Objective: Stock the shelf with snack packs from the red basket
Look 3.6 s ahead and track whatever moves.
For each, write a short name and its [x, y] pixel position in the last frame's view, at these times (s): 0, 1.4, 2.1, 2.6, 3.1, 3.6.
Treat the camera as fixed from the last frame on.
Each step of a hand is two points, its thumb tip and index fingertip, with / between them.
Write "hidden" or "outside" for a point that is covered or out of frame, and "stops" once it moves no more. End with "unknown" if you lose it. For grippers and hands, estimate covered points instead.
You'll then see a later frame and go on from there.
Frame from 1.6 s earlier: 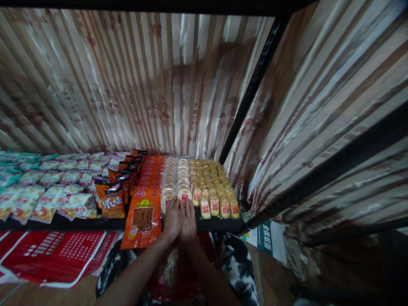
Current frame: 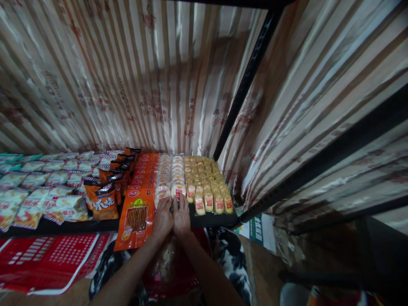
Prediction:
left hand: [166, 213]/[172, 201] [174, 209]/[178, 202] [192, 196]/[187, 185] stops
right hand: [175, 209]/[174, 196] [180, 204]/[175, 195] [182, 176]/[183, 169] stops

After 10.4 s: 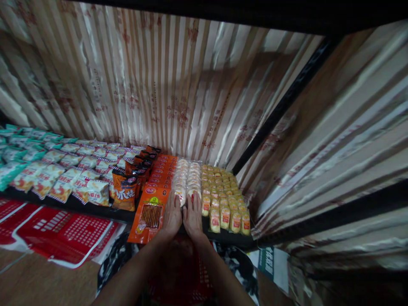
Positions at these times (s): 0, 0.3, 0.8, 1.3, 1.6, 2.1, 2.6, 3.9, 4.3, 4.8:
left hand: [178, 207]/[177, 195] [176, 204]/[177, 193] [176, 203]/[178, 192] [176, 194]/[176, 183] [178, 189]/[177, 181] [179, 193]/[178, 184] [173, 195]/[173, 184] [180, 211]/[181, 203] stops

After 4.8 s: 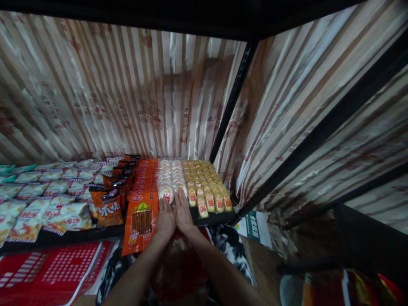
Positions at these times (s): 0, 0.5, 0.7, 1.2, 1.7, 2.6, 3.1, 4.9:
left hand: [170, 210]/[169, 201] [169, 211]/[169, 203] [173, 212]/[175, 204] [191, 212]/[193, 203] [192, 209]/[194, 203] [202, 214]/[204, 204] [203, 217]/[206, 205] [198, 211]/[200, 198]
right hand: [176, 206]/[175, 192] [203, 228]/[201, 214] [205, 229]/[203, 215] [203, 226]/[202, 213] [203, 224]/[201, 211] [204, 188]/[201, 186] [202, 185]/[199, 186] [192, 206]/[192, 195]

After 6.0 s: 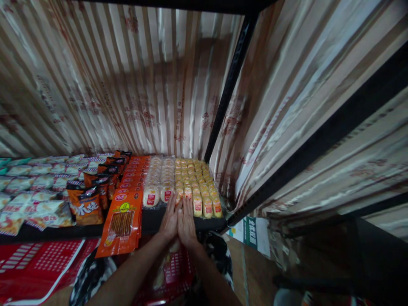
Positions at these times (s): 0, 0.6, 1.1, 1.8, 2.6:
yellow oblong cake pack with red label: hidden hidden [189, 214] [186, 214] [187, 205]
left hand: [179, 211]/[183, 199] [182, 215]/[185, 202] [185, 223]/[188, 208] [184, 228]/[189, 214] [185, 217]/[188, 206]
right hand: [178, 212]/[179, 199] [182, 217]/[185, 202] [188, 222]/[191, 210] [190, 222]/[189, 212] [190, 214]/[187, 205]

